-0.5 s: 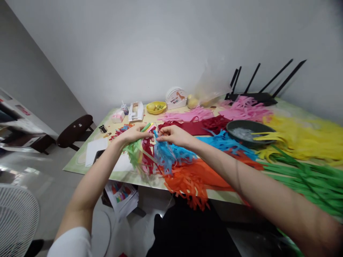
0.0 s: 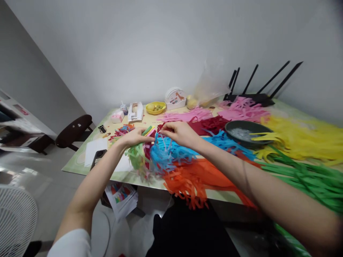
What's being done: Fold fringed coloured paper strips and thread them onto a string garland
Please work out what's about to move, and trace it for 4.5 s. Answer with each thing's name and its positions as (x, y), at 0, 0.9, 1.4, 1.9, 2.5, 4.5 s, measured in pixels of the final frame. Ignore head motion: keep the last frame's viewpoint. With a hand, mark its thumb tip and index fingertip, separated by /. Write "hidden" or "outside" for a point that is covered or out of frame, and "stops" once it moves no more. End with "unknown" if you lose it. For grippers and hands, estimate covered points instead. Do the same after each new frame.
white string: (165, 145) (165, 141) (191, 128) (188, 140) (183, 158) hidden
bunch of multicoloured paper tassels: (147, 151) (142, 150) (139, 157) (152, 153) stops
green paper tassel: (136, 155) (134, 152) (132, 158) (139, 153) (173, 172) (159, 175)
left hand: (156, 140)/(153, 140) (153, 133)/(150, 133) (151, 146)/(144, 145) (149, 132)/(150, 138) (174, 153)/(175, 154) (137, 141)/(138, 136)
right hand: (161, 132)/(162, 135) (173, 131)/(172, 134) (201, 105)/(197, 110) unknown

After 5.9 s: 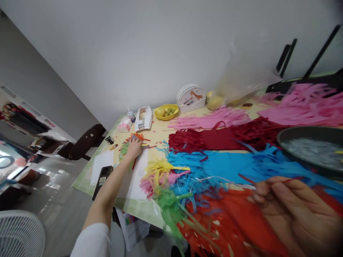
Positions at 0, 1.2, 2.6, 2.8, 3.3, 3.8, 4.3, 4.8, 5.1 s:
white string: (214, 178) hidden hidden hidden hidden hidden (192, 211) (230, 115) (198, 145)
bunch of multicoloured paper tassels: (133, 145) outside (148, 253) (153, 241) (155, 228) (154, 234) (160, 235) (141, 174) (143, 182)
left hand: (141, 147)/(143, 144) (167, 195)/(165, 186) (160, 186)/(159, 174) (162, 186)/(162, 175) (159, 181)/(159, 172) (160, 186)/(164, 179) (168, 185)/(167, 188) (139, 152)/(138, 149) (149, 159)/(149, 153)
right hand: (268, 186)/(274, 186) (166, 186)/(165, 181) (174, 194)/(170, 188) (174, 190)/(169, 187) (174, 187)/(169, 185) (171, 188)/(166, 172) (166, 177)/(172, 178) outside (215, 129)/(219, 130)

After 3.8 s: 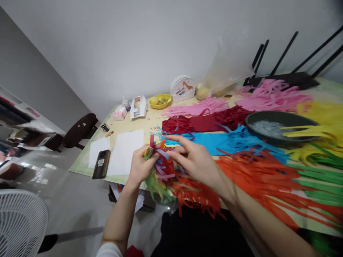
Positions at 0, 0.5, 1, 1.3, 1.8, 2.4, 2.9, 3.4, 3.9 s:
white string: hidden (184, 166) (215, 96) (190, 118) (178, 147) (181, 158) hidden hidden hidden
bunch of multicoloured paper tassels: (160, 170) (162, 170) (140, 149) (146, 146) (155, 157) (162, 161) (161, 163) stops
left hand: (158, 153)/(161, 149) (164, 153)/(163, 156) (137, 133)/(136, 131) (149, 134)/(147, 131) (153, 140)/(154, 138) (161, 145)/(161, 146) (161, 146)/(159, 142) (161, 146)/(159, 143) (165, 152)/(165, 151)
right hand: (168, 151)/(164, 142) (164, 144)/(168, 147) (313, 40)/(296, 53) (204, 104)/(206, 104) (172, 129)/(170, 131) (170, 140)/(167, 140) (169, 151)/(166, 151) (169, 150)/(167, 152) (166, 149)/(166, 146)

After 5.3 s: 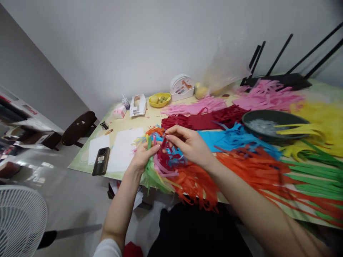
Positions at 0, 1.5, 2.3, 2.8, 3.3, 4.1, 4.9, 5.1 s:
white string: (173, 153) (176, 154) (170, 146) (176, 147) (175, 158) (208, 125) (179, 156) (179, 155)
bunch of multicoloured paper tassels: (160, 161) (160, 159) (158, 158) (163, 166) (162, 161) (159, 157) (164, 167) (164, 163)
left hand: (162, 145)/(163, 145) (161, 150)/(162, 150) (164, 144)/(165, 147) (163, 148)/(166, 146) (164, 149)/(165, 145) (160, 149)/(162, 148) (176, 152)/(173, 153) (167, 146)/(165, 148)
right hand: (166, 137)/(165, 138) (178, 129)/(182, 130) (164, 137)/(162, 136) (174, 141)/(171, 141) (172, 152)/(170, 152) (227, 109)/(234, 114) (169, 142)/(171, 144) (173, 138)/(174, 140)

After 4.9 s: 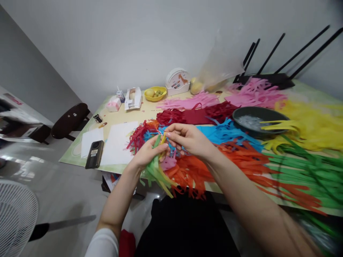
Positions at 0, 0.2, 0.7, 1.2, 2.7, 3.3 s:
white string: (173, 148) (172, 147) (166, 148) (165, 148) hidden hidden
left hand: (170, 144)/(167, 146) (161, 139)/(159, 141) (158, 141)/(157, 139) (158, 141)/(157, 140) (164, 146)/(165, 145) (158, 144)/(156, 142)
right hand: (163, 134)/(165, 137) (168, 131)/(168, 132) (169, 145)/(166, 146) (168, 147)/(165, 147) (164, 138)/(163, 140) (167, 147)/(164, 149)

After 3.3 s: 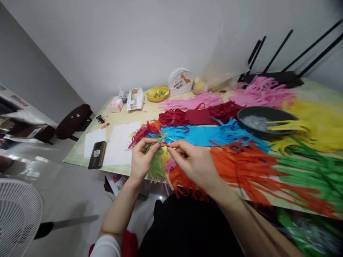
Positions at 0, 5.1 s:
bunch of multicoloured paper tassels: (157, 157) outside
left hand: (161, 145)/(158, 142) (83, 242)/(102, 213)

